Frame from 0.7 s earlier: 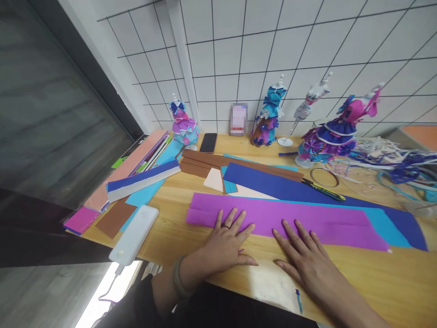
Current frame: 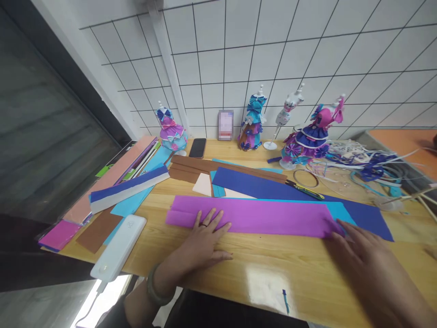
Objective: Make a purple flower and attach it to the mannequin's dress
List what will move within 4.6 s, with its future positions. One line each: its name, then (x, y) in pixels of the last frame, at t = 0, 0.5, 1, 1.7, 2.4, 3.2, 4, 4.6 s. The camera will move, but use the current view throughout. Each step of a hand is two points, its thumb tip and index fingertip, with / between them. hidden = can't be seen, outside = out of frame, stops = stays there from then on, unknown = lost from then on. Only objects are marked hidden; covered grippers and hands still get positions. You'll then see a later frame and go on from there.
left hand: (231, 259)/(232, 225) (256, 262)/(251, 228) (258, 268)/(259, 230) (259, 269)/(259, 228) (259, 273)/(261, 233) (264, 278)/(262, 235) (247, 225)/(246, 215) (242, 228)/(240, 226)

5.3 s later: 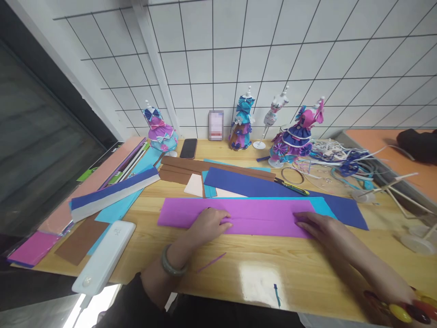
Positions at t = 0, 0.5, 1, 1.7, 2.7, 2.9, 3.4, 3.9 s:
left hand: (232, 224)/(232, 219) (230, 225)/(231, 213) (230, 226)/(230, 216) (230, 227)/(228, 214) (242, 239)/(251, 237) (243, 240)/(251, 237) stops
right hand: (301, 225)/(294, 218) (309, 223)/(300, 212) (306, 222)/(298, 211) (306, 223)/(298, 209) (314, 224)/(302, 210) (315, 225)/(304, 211) (319, 226)/(308, 211) (262, 249)/(255, 226)

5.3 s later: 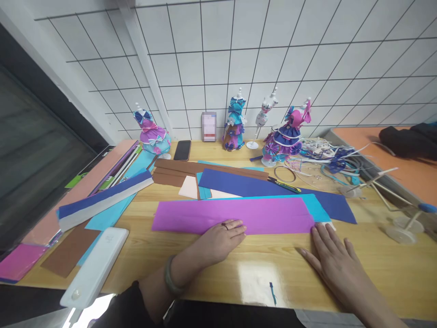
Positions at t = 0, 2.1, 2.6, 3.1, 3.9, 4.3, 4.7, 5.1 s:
purple paper strip: (232, 215) (233, 216) (251, 213) (263, 213) stops
left hand: (239, 242)/(247, 237) (240, 241)/(248, 236) (237, 238)/(247, 232) (228, 225)/(227, 208) (216, 227)/(210, 216) (212, 223)/(210, 214) (202, 222)/(204, 213) (195, 223)/(197, 213)
right hand: (308, 256)/(306, 231) (301, 209)/(311, 217) (317, 206)/(325, 211) (316, 213)/(313, 201) (263, 224)/(257, 214) (262, 239)/(254, 224) (258, 253)/(252, 227) (258, 255)/(251, 230)

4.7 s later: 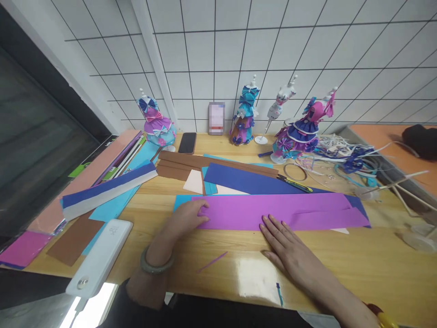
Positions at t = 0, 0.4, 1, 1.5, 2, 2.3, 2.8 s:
left hand: (207, 218)/(209, 209) (200, 219)/(202, 208) (197, 220)/(199, 208) (229, 223)/(226, 207) (255, 270)/(244, 224) (248, 267)/(237, 225) (247, 264)/(235, 224)

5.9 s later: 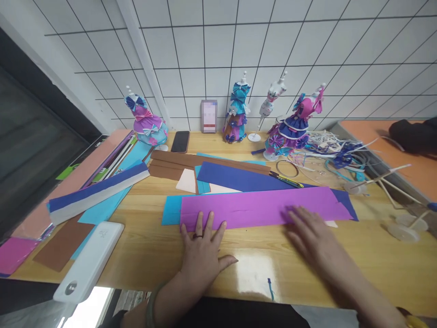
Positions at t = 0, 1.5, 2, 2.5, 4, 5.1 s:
purple paper strip: (262, 208) (262, 209) (262, 208) (258, 209) (199, 195) (199, 194)
black and yellow thread snips: (287, 180) (287, 180) (287, 180) (287, 180) (281, 178) (293, 173)

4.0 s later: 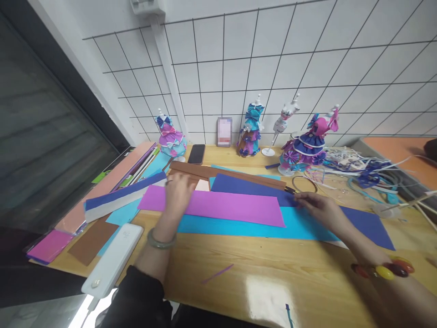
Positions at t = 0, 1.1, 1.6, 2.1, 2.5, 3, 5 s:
black and yellow thread snips: (298, 194) (311, 189) (295, 208) (303, 221) (304, 223) (298, 224) (296, 229)
left hand: (194, 185)/(191, 180) (266, 222)/(262, 212) (267, 218)/(262, 216) (266, 214)/(263, 214) (266, 213)/(263, 214) (266, 219)/(266, 211) (268, 227)/(278, 220)
right hand: (299, 201)/(294, 199) (325, 202)/(313, 190) (295, 215)/(290, 207) (304, 226)/(301, 223) (302, 229)/(302, 231) (296, 230)/(294, 231) (294, 234)/(290, 231)

